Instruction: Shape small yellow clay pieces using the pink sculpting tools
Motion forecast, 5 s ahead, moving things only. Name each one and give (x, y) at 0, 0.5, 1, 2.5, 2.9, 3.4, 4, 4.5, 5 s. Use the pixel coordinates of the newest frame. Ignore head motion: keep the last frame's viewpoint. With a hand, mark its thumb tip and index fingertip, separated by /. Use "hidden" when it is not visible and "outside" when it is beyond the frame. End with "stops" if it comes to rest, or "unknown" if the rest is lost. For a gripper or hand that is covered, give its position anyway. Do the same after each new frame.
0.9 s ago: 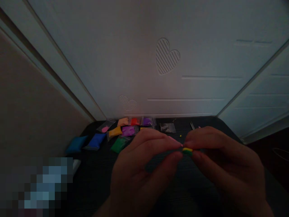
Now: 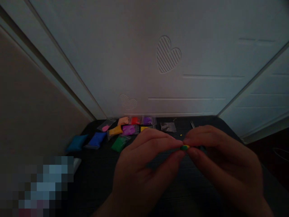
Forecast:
small yellow and green clay piece: (185, 148) (178, 139) (182, 142) (180, 140) (180, 139) (180, 138) (180, 139) (180, 139) (183, 139)
left hand: (177, 154)/(184, 149) (176, 143)/(178, 140) (179, 145)/(181, 142) (178, 142)/(178, 142) (177, 141)/(177, 141) (177, 142)/(177, 141) (178, 142)/(177, 140) (178, 143)/(177, 140) (175, 142)/(176, 138)
right hand: (188, 157)/(185, 149) (189, 154)/(190, 142) (187, 156)/(186, 145) (186, 150)/(184, 142) (186, 149)/(185, 143) (184, 148)/(184, 145) (184, 149)/(183, 142) stops

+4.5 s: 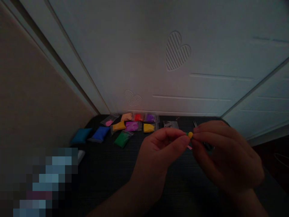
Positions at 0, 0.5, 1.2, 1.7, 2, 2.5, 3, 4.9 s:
small yellow and green clay piece: (190, 135) (192, 135) (193, 142) (191, 142) (193, 141) (190, 138) (193, 141) (197, 146)
left hand: (188, 139)/(187, 137) (185, 138)/(185, 134) (192, 148)/(193, 139) (188, 148)/(191, 142) (191, 148)/(192, 141) (190, 144)/(189, 137) (183, 146)/(192, 141) (186, 150)/(194, 149)
right hand: (193, 145)/(194, 139) (194, 145)/(194, 138) (197, 151)/(197, 146) (196, 151)/(197, 145) (194, 150)/(197, 144) (192, 147)/(193, 141) (200, 150)/(201, 137) (200, 158)/(199, 150)

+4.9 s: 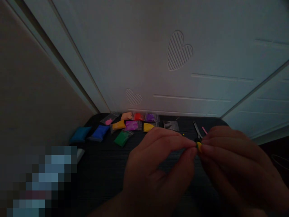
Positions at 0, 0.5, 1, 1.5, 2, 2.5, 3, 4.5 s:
small yellow and green clay piece: (199, 146) (200, 148) (205, 151) (222, 167) (220, 181) (218, 179) (218, 180) (205, 159)
left hand: (188, 150)/(197, 149) (190, 150)/(196, 151) (193, 156)/(203, 154) (197, 159)/(205, 156) (214, 181)/(220, 177) (211, 177)/(219, 179) (210, 178)/(219, 180) (197, 164)/(206, 156)
right hand: (201, 159)/(202, 151) (200, 153)/(200, 149) (201, 167)/(205, 159) (222, 176)/(241, 173) (235, 195)/(224, 185) (225, 189)/(219, 183) (228, 193)/(219, 185) (204, 169)/(208, 156)

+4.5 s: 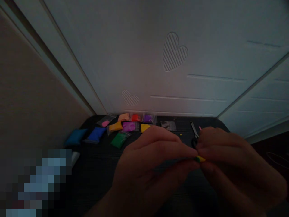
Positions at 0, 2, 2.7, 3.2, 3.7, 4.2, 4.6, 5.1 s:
small yellow and green clay piece: (200, 159) (196, 145) (194, 146) (195, 148) (197, 150) (198, 153) stops
left hand: (192, 163)/(200, 155) (188, 153)/(192, 146) (188, 151)/(197, 148) (186, 154)/(196, 152) (188, 156)/(196, 153) (192, 158)/(194, 154) (192, 156)/(193, 154) (192, 155)/(190, 152)
right hand: (199, 168)/(201, 156) (198, 148)/(198, 142) (195, 153)/(195, 144) (196, 156)/(196, 145) (199, 160)/(200, 147) (201, 161)/(198, 152) (199, 163)/(198, 150) (199, 163)/(198, 153)

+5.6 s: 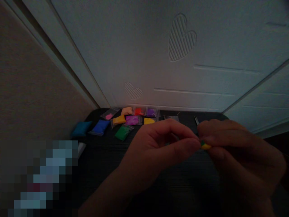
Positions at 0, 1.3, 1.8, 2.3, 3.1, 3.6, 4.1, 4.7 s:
small yellow and green clay piece: (205, 145) (198, 138) (201, 139) (200, 137) (198, 137) stops
left hand: (195, 145)/(194, 142) (191, 143)/(193, 138) (193, 146)/(199, 136) (192, 144)/(198, 138) (188, 143)/(196, 135) (187, 141)/(187, 139) (184, 141)/(185, 140) (186, 138)/(182, 137)
right hand: (207, 156)/(208, 142) (204, 146)/(202, 138) (205, 146)/(207, 137) (202, 144)/(205, 135) unknown

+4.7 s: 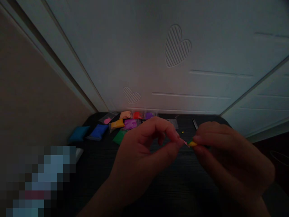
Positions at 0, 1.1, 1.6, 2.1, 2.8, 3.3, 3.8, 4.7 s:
left hand: (181, 143)/(177, 143) (179, 142)/(177, 144) (181, 143)/(177, 140) (178, 144)/(179, 143) (183, 150)/(192, 143) (184, 152)/(196, 144) (183, 151)/(196, 145) (186, 152)/(199, 149)

